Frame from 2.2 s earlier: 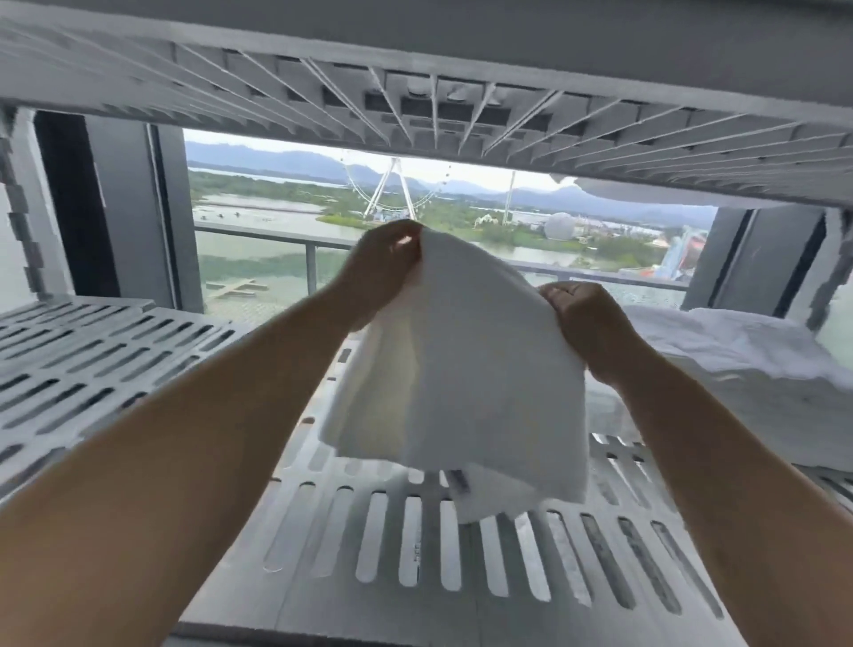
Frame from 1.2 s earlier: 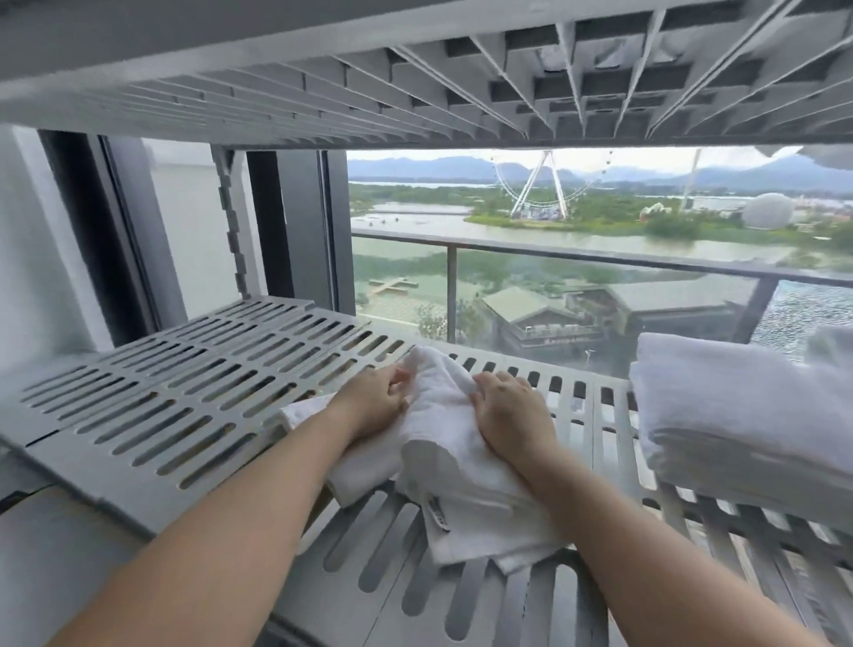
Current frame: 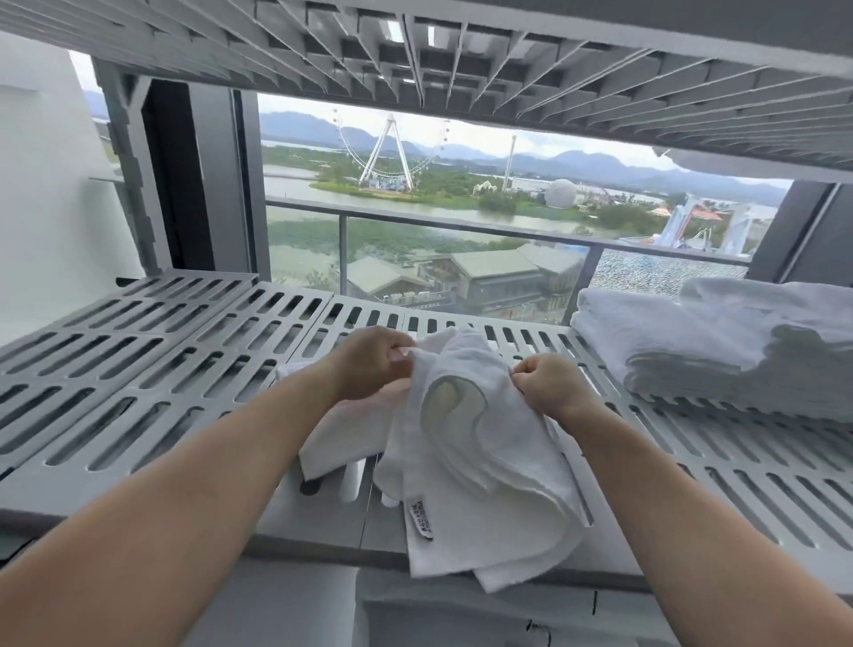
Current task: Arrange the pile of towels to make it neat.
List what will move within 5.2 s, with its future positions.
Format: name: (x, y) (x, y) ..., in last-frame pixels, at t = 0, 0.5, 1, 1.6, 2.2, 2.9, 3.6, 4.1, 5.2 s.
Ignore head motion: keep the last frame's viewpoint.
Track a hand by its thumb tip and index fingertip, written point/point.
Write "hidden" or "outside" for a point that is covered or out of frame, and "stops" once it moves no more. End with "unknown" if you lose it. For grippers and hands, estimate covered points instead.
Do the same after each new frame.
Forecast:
white hand towel: (460, 447) (461, 449) (444, 448) (425, 393) (408, 406) (417, 407) (383, 408) (364, 402) (427, 440)
left hand: (415, 364)/(396, 375) (393, 424)/(392, 420) (380, 375)/(365, 357) (333, 254)/(340, 236) (377, 353)/(376, 327) (489, 530)/(488, 476) (510, 500)/(503, 494) (536, 395)/(530, 409) (478, 543)/(483, 494)
right hand: (517, 379)/(512, 391) (533, 394)/(530, 401) (438, 320)/(450, 310) (557, 312)/(532, 302) (464, 372)/(470, 367) (496, 411)/(480, 417) (549, 533)/(550, 524) (562, 546)/(567, 550) (554, 577)/(567, 567)

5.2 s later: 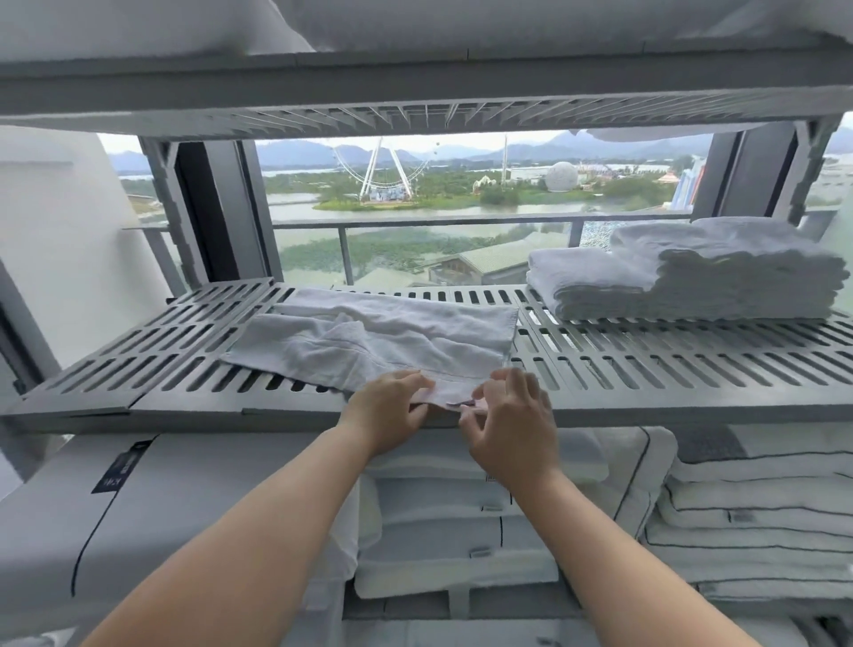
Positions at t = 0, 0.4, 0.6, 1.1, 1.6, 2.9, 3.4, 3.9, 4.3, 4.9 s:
white hand towel: (386, 343) (370, 346) (358, 344) (373, 346) (367, 363) (381, 340) (394, 347) (358, 370) (363, 368) (350, 370)
left hand: (427, 402)/(431, 378) (319, 349)/(326, 340) (294, 333)/(302, 324) (317, 345)/(321, 342) (288, 361)/(282, 366) (310, 353)/(297, 332) (276, 334)/(291, 339) (157, 388)/(186, 402) (224, 348)/(240, 344) (204, 312)/(233, 301)
right hand: (468, 408)/(481, 406) (394, 351)/(401, 361) (370, 333)/(370, 334) (364, 341)/(374, 330) (372, 353)/(378, 347) (333, 324)/(335, 326) (347, 322)/(339, 315) (267, 364)/(291, 399) (230, 363)/(252, 366) (238, 365)/(253, 351)

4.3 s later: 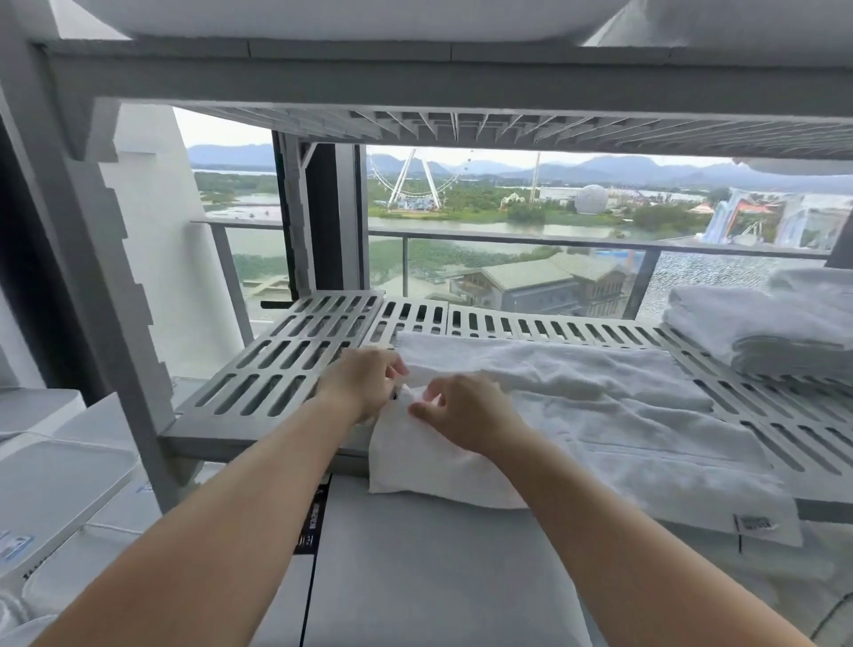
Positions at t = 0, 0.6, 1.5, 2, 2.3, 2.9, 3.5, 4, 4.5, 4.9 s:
white hand towel: (566, 420) (544, 420) (513, 414) (521, 413) (530, 412) (527, 410) (556, 414) (569, 424) (568, 398) (540, 358)
left hand: (389, 376)/(405, 374) (355, 331)/(383, 321) (413, 326)/(419, 333) (439, 349)/(466, 344) (451, 349)/(469, 344) (451, 365)/(455, 369) (479, 475)/(501, 443) (460, 463)/(495, 455) (455, 382)/(471, 391) (457, 313)/(468, 321)
right hand: (415, 400)/(427, 403) (407, 398)/(414, 381) (588, 370)/(559, 359) (612, 355)/(589, 350) (649, 369)/(632, 368) (599, 388)/(601, 373) (642, 499)/(630, 453) (702, 494)/(672, 474) (729, 430)/(696, 415) (646, 331)/(634, 327)

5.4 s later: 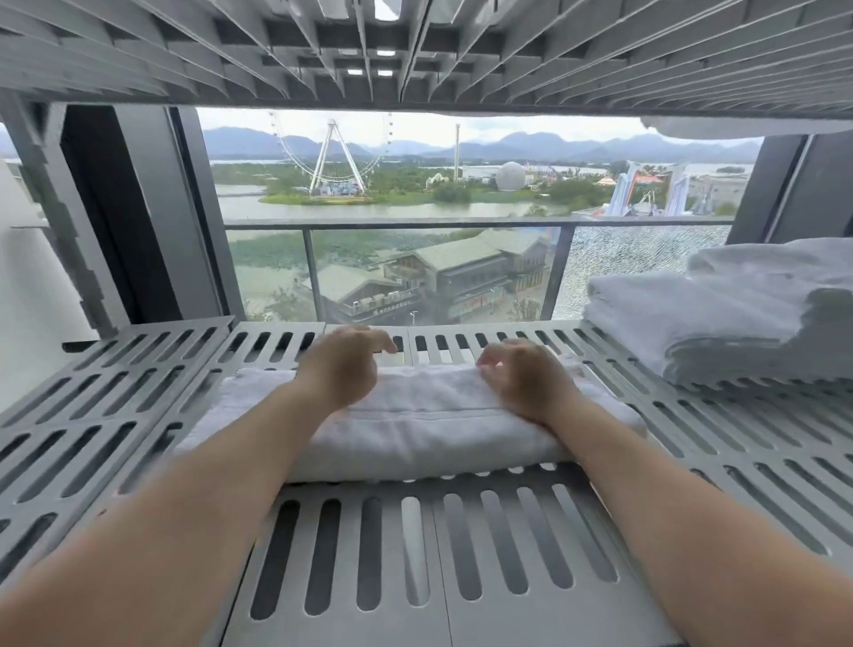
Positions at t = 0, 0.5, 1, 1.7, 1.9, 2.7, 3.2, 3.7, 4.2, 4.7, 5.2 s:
white hand towel: (420, 424) (407, 427) (409, 428) (405, 425) (373, 424) (287, 433) (320, 421) (395, 431) (444, 406) (642, 314) (717, 273)
left hand: (358, 353)/(393, 347) (454, 394)/(431, 369) (451, 399)/(434, 365) (402, 398)/(389, 389) (279, 391)/(276, 410) (186, 336)/(213, 344) (310, 362)/(322, 374) (367, 400)/(375, 372) (416, 373)/(419, 333) (624, 313)/(606, 263) (697, 264)/(676, 231)
right hand: (488, 366)/(484, 364) (528, 392)/(564, 387) (566, 359)/(587, 376) (492, 320)/(497, 305) (398, 333)/(410, 300) (261, 373)/(255, 377) (242, 442)/(260, 448) (445, 396)/(463, 391) (484, 396)/(495, 350) (700, 309)/(707, 269) (782, 266)/(768, 227)

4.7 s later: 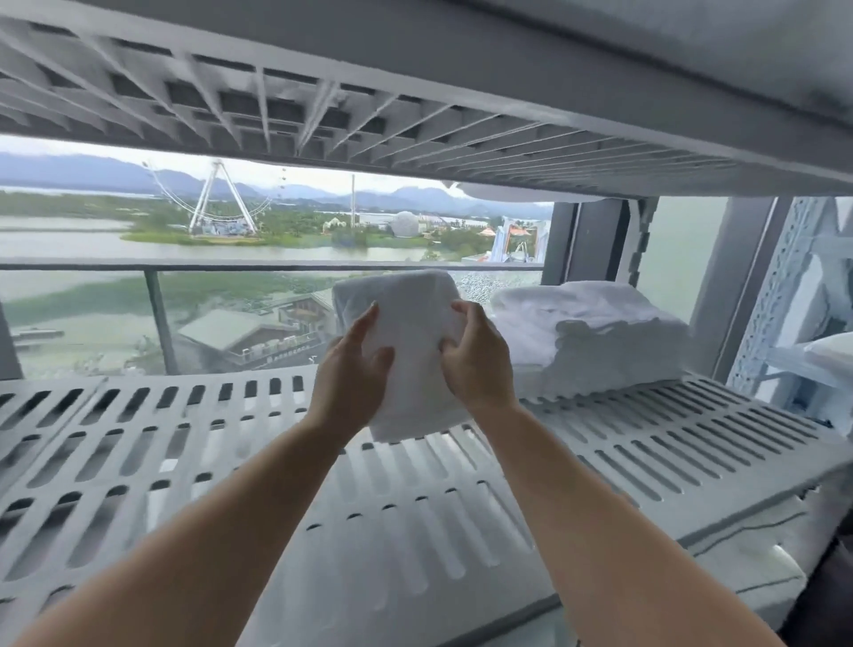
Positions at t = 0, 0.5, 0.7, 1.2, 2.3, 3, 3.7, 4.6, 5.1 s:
white hand towel: (409, 350) (488, 311) (486, 312) (478, 320) (480, 317) (470, 320) stops
left hand: (388, 349)/(373, 304) (469, 304)/(454, 276) (469, 313)/(452, 295) (451, 306)/(446, 322) (448, 312)/(443, 301) (549, 283)/(552, 274) (545, 308)/(527, 309) (585, 287)/(560, 292) (655, 309)/(632, 301)
right hand: (451, 343)/(456, 307) (531, 304)/(522, 273) (532, 309)/(526, 285) (516, 321)/(506, 306) (466, 350)/(478, 325) (572, 355)/(568, 331) (559, 371)/(573, 325) (620, 350)/(614, 329) (687, 313)/(667, 324)

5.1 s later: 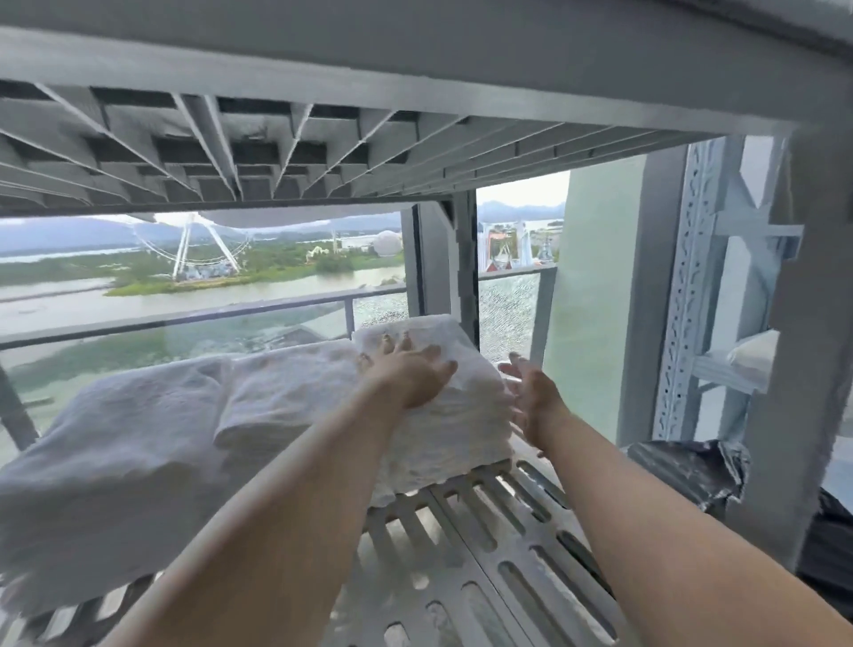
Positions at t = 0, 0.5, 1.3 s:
left hand: (452, 358)/(438, 345) (467, 375)/(437, 355) (437, 384)/(430, 376)
right hand: (509, 356)/(491, 372) (493, 368)/(461, 386) (457, 401)/(457, 390)

